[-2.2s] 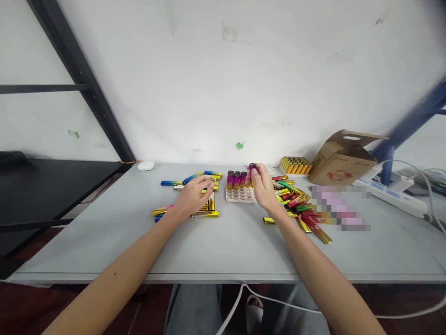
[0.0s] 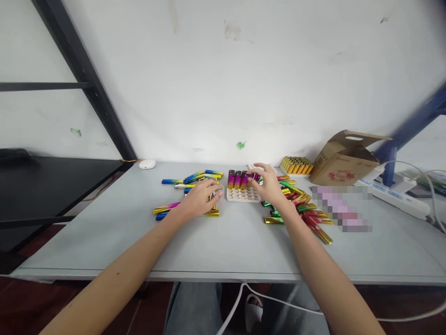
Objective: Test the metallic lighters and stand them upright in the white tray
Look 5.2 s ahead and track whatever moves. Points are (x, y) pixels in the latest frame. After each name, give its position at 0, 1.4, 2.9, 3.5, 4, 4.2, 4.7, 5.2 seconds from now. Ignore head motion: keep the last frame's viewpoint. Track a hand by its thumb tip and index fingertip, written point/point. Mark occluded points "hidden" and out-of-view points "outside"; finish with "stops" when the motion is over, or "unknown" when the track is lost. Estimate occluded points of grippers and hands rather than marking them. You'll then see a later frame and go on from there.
purple and gold lighter: (164, 208) (173, 206) (267, 172) (257, 175) (255, 178) (260, 177) (262, 178) (268, 175)
left hand: (220, 193)/(223, 192) (176, 204)/(173, 204) (234, 189)/(233, 195) (229, 188)/(226, 196) (240, 205)/(242, 200) (242, 214)/(245, 203) (242, 213)/(245, 204) (237, 207)/(241, 203)
right hand: (251, 178)/(247, 174) (254, 174)/(251, 165) (255, 164)/(251, 173) (250, 167)/(248, 174) (260, 164)/(253, 176) (262, 166)/(257, 178) (262, 165)/(259, 182) (273, 162)/(264, 174)

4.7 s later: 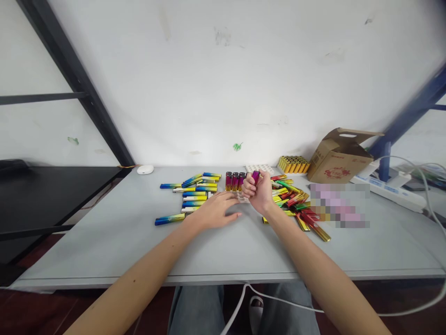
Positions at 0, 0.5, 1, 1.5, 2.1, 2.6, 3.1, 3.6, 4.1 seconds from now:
left hand: (240, 214)/(244, 205) (236, 208)/(239, 204) (229, 203)/(233, 205) (225, 201)/(230, 201) (227, 199)/(230, 199) (229, 200)/(231, 201) (227, 200)/(230, 202) (227, 199)/(230, 201) (194, 179)/(193, 173)
right hand: (258, 166)/(256, 183) (269, 162)/(261, 175) (246, 175)/(244, 178) (241, 182)/(237, 178) (243, 181)/(239, 172) (236, 188)/(237, 170) (237, 188)/(238, 170) (237, 188)/(239, 169) (238, 187)/(241, 167)

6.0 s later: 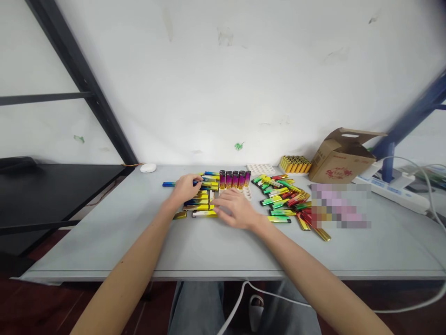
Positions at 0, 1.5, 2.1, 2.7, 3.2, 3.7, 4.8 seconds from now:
silver and gold lighter: (205, 214) (225, 193) (239, 187) (246, 183) (246, 184) (252, 181) (247, 182)
right hand: (216, 208)/(211, 206) (223, 191)/(226, 193) (238, 175)/(237, 182) (249, 168)/(246, 186) (247, 173)/(247, 189) (254, 171)/(253, 186) (253, 175)/(250, 171)

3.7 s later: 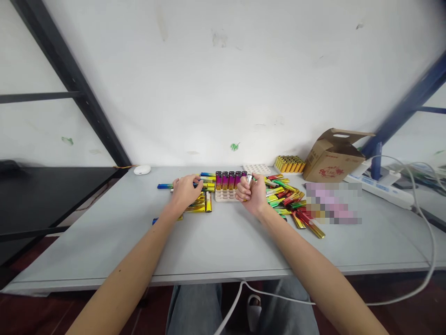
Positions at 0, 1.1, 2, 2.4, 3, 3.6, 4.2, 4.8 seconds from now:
silver and gold lighter: (208, 202) (208, 202) (208, 202) (211, 202) (214, 205) (224, 190) (252, 182) (252, 185)
left hand: (201, 181)/(202, 182) (197, 179)/(198, 180) (204, 195)/(205, 196) (215, 207)/(212, 194) (220, 219)/(215, 202) (224, 196)/(224, 172) (222, 185)/(222, 177) (215, 182)/(217, 185)
right hand: (250, 171)/(249, 186) (249, 175)/(246, 171) (248, 179)/(244, 171) (246, 181)/(243, 173) (246, 181)/(243, 173) (235, 190)/(232, 182) (248, 172)/(245, 175) (255, 172)/(254, 183)

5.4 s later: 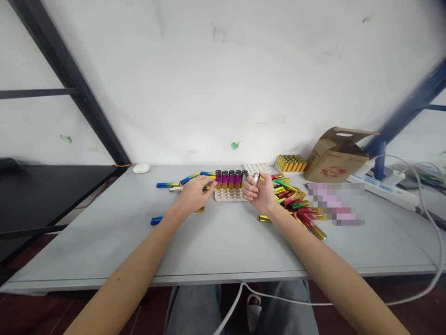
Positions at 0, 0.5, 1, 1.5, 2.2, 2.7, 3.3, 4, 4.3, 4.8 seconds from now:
silver and gold lighter: (255, 182) (249, 184) (231, 186) (218, 186) (216, 186) (217, 184) stops
left hand: (214, 183)/(216, 185) (220, 200)/(217, 190) (220, 198)/(222, 191) (216, 188)/(215, 184) (199, 177)/(200, 177) (217, 193)/(215, 184) (183, 184)/(188, 182) (178, 191)/(182, 191) (177, 190)/(181, 190) (179, 190)/(185, 185)
right hand: (257, 173)/(257, 185) (253, 171)/(247, 178) (235, 189)/(228, 184) (224, 187)/(218, 181) (222, 186)/(216, 178) (227, 184)/(217, 177) (234, 181)/(233, 168) (241, 180)/(231, 170) (239, 182)/(232, 170) (238, 180)/(235, 167)

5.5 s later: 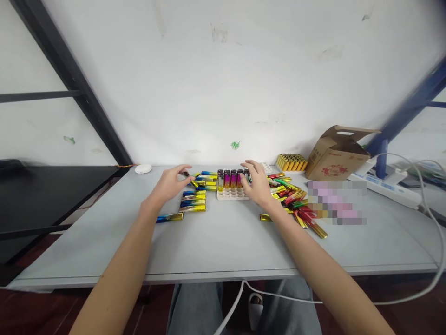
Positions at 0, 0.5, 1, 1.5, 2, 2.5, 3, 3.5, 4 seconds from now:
silver and gold lighter: (187, 175) (216, 186) (250, 175) (254, 174) (250, 176) (233, 179) (230, 184) stops
left hand: (192, 177)/(192, 169) (227, 188)/(223, 174) (210, 185)/(207, 177) (212, 188)/(207, 181) (213, 189)/(208, 181) (213, 189)/(209, 182) (214, 189)/(209, 182) (213, 184)/(211, 179) (213, 185)/(211, 180)
right hand: (243, 176)/(240, 166) (221, 194)/(221, 193) (250, 167)/(246, 174) (254, 165)/(255, 179) (250, 167)/(251, 181) (232, 180)/(230, 181) (232, 184)/(229, 180) (233, 184)/(226, 177) (264, 172)/(259, 168)

